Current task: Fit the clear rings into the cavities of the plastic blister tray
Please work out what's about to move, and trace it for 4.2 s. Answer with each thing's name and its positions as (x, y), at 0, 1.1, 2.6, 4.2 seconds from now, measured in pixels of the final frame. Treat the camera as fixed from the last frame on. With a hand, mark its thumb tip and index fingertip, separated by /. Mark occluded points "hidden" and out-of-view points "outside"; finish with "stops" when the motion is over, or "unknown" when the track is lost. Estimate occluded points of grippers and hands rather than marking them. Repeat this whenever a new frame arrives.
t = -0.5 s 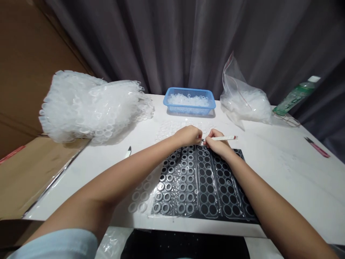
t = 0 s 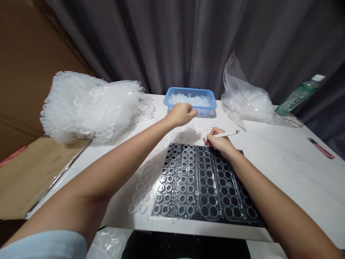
white pen-shaped tool: (222, 135) (219, 125) (216, 125) (216, 123)
left hand: (195, 111)/(191, 117) (199, 113)/(196, 119) (190, 112)/(191, 116) (194, 119)/(197, 117)
right hand: (207, 137)/(210, 136) (205, 129)/(209, 128) (204, 126)/(206, 125) (205, 123)/(206, 123)

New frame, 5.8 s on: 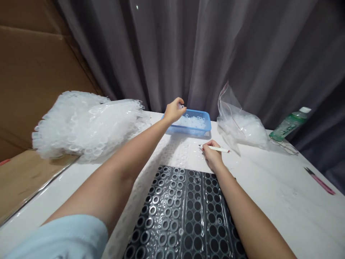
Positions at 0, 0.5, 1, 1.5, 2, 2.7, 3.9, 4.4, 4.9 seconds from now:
white pen-shaped tool: hidden (212, 149) (213, 149) (215, 149) (214, 150) (205, 141) (201, 142) (199, 144) (202, 144)
left hand: (185, 108)/(183, 105) (187, 109)/(182, 104) (185, 133)/(188, 131) (190, 116)/(196, 111) (183, 151)/(185, 143) (180, 149)/(186, 147) (186, 144)/(187, 146) (185, 140)/(184, 144) (187, 146)/(185, 146)

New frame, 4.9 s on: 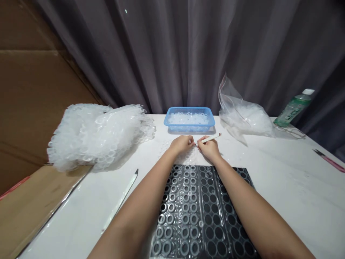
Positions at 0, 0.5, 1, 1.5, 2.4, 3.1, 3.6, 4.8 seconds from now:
white pen-shaped tool: (209, 139) (207, 140) (209, 140) (208, 141) (210, 140) (209, 142) (208, 143) (212, 153)
left hand: (193, 142)/(192, 143) (189, 135)/(189, 141) (192, 145)/(192, 145) (191, 144)/(192, 143) (185, 130)/(188, 139) (190, 147)/(190, 152) (193, 154)/(194, 155) (193, 158)/(194, 159)
right hand: (199, 141)/(198, 144) (199, 142)/(199, 145) (199, 145)/(199, 147) (199, 145)/(199, 147) (200, 145)/(200, 148) (200, 148)/(200, 150) (200, 149)/(200, 151) (199, 155)/(200, 159)

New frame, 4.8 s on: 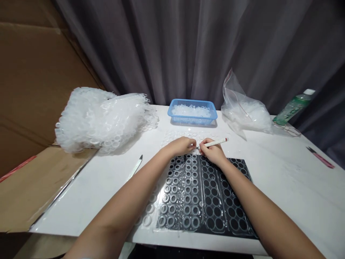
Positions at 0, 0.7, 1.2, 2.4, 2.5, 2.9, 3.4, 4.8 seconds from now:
white pen-shaped tool: (213, 143) (213, 144) (215, 145) (215, 148) (215, 148) (215, 148) (214, 148) (218, 156)
left hand: (194, 147)/(195, 149) (197, 147)/(194, 150) (186, 123)/(184, 134) (196, 153)/(195, 153) (195, 157)/(195, 157) (195, 157)/(194, 160) (193, 145)/(193, 148) (193, 150)/(188, 153)
right hand: (201, 144)/(201, 148) (201, 145)/(201, 149) (202, 145)/(202, 148) (202, 153)/(204, 155) (202, 154)/(203, 156) (202, 154)/(203, 156) (202, 155)/(202, 156) (203, 160)/(204, 163)

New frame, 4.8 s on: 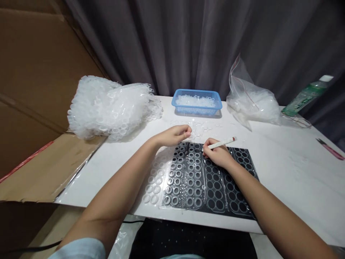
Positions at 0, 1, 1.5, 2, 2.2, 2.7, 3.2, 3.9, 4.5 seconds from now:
white pen-shaped tool: (219, 144) (221, 148) (220, 150) (220, 149) (221, 150) (219, 151) stops
left hand: (194, 137)/(190, 141) (195, 142)/(193, 144) (194, 159)/(199, 161) (198, 155)/(198, 158) (198, 157)/(199, 159) (198, 169)/(199, 166) (193, 167)/(194, 171) (195, 170)/(197, 172) (199, 169)/(196, 174)
right hand: (205, 148)/(206, 151) (205, 153)/(206, 155) (205, 156)/(205, 159) (204, 158)/(205, 159) (205, 160)/(206, 160) (204, 162)/(205, 163) (204, 164)/(205, 164) stops

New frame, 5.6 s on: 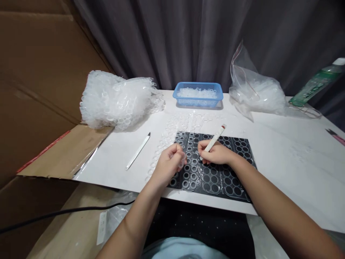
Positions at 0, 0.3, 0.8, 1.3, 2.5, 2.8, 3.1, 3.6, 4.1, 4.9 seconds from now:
white pen-shaped tool: (213, 141) (212, 142) (212, 143) (213, 144) (209, 145) (208, 148) (208, 149) (206, 149) (204, 154) (219, 136)
small bunch of clear rings: hidden hidden hidden hidden (175, 165) (178, 175) (191, 181) (172, 177) (189, 191) (185, 96)
left hand: (184, 152)/(179, 156) (188, 160)/(193, 163) (194, 162)/(192, 165) (176, 147)/(170, 158) (183, 163)/(183, 168) (187, 171)/(177, 183) (193, 178)/(190, 184) (185, 175)/(178, 183) (190, 188)/(190, 191) (192, 97)/(189, 101)
right hand: (202, 156)/(202, 156) (201, 156)/(201, 156) (202, 158)/(203, 157) (200, 159)/(201, 159) (201, 163)/(202, 163) (200, 169)/(200, 169) (199, 170)/(199, 168) (200, 170)/(200, 169) (199, 176)/(199, 176) (199, 142)/(200, 144)

